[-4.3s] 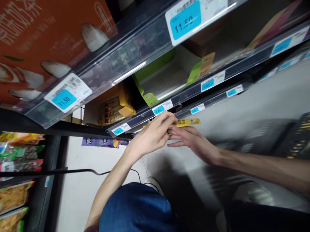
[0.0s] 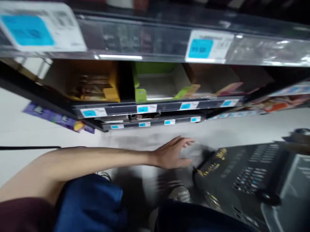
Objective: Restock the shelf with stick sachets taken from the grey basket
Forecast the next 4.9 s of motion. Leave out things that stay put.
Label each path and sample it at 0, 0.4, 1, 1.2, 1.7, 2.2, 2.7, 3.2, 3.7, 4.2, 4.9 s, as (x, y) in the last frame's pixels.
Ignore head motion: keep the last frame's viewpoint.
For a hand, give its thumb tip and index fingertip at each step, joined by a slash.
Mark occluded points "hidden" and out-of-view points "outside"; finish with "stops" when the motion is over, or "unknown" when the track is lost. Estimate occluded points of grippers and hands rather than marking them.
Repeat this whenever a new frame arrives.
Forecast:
bunch of yellow stick sachets: hidden (158, 128) (155, 145) (158, 140) (158, 140) (159, 140) (160, 137) (161, 138) (161, 137) stops
left hand: (193, 164)/(197, 143) (172, 144)/(170, 143) (159, 148)/(158, 152) (158, 140)/(157, 147) (159, 146)/(155, 145) (159, 147)/(155, 144) (159, 147)/(151, 142) (159, 142)/(153, 143) (159, 148)/(151, 143) (159, 146)/(157, 143) (158, 145)/(156, 140)

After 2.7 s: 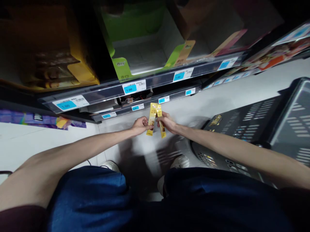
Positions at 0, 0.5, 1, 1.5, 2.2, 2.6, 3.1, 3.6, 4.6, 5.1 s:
left hand: (155, 128)/(147, 124) (155, 122)/(149, 125) (156, 129)/(147, 125) (155, 126)/(153, 124) (155, 126)/(152, 122) (155, 121)/(155, 117) (153, 118)/(153, 115) (153, 118)/(154, 116) (158, 133)/(152, 122) (155, 128)/(151, 121)

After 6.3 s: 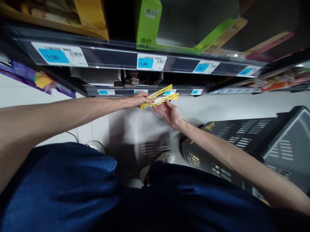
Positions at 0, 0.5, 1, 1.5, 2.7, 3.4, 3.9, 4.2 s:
bunch of yellow stick sachets: (159, 98) (159, 99) (159, 100) (157, 102) (158, 107) (155, 107) (146, 114) (152, 117)
left hand: (157, 101)/(152, 103) (156, 102)/(153, 104) (156, 104)/(153, 105) (153, 95)/(158, 108) (163, 105)/(162, 104) (158, 108)/(159, 103) (144, 124)/(146, 118) (146, 124)/(144, 122)
right hand: (165, 98)/(160, 102) (167, 101)/(161, 102) (168, 95)/(160, 100) (166, 95)/(163, 100) (165, 93)/(164, 97) (156, 101)/(157, 98) (150, 116)/(157, 119) (153, 121)/(145, 110)

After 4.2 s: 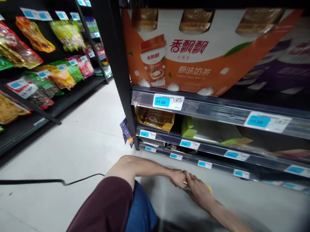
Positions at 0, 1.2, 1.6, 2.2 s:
bunch of yellow stick sachets: (190, 185) (153, 120) stops
right hand: (190, 190)/(182, 174) (156, 115)/(153, 107) (156, 116)/(154, 109) (154, 115)/(154, 112)

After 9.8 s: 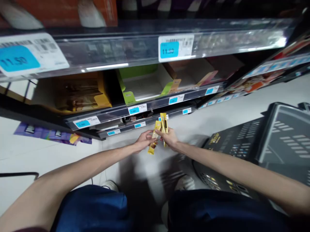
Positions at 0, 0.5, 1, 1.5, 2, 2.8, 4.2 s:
bunch of yellow stick sachets: (160, 131) (163, 128) (165, 127) (163, 128) (162, 128) (169, 123) (166, 126)
left hand: (160, 139)/(157, 134) (160, 147)/(158, 143) (159, 149)/(157, 145) (157, 145)/(156, 143) (157, 138)/(153, 137) (148, 133)/(146, 129) (146, 133)/(146, 130)
right hand: (154, 130)/(159, 132) (157, 126)/(162, 128) (157, 126)/(163, 125) (157, 127)/(162, 127) (157, 126)/(160, 129) (161, 127)/(167, 123) (160, 129)/(165, 127)

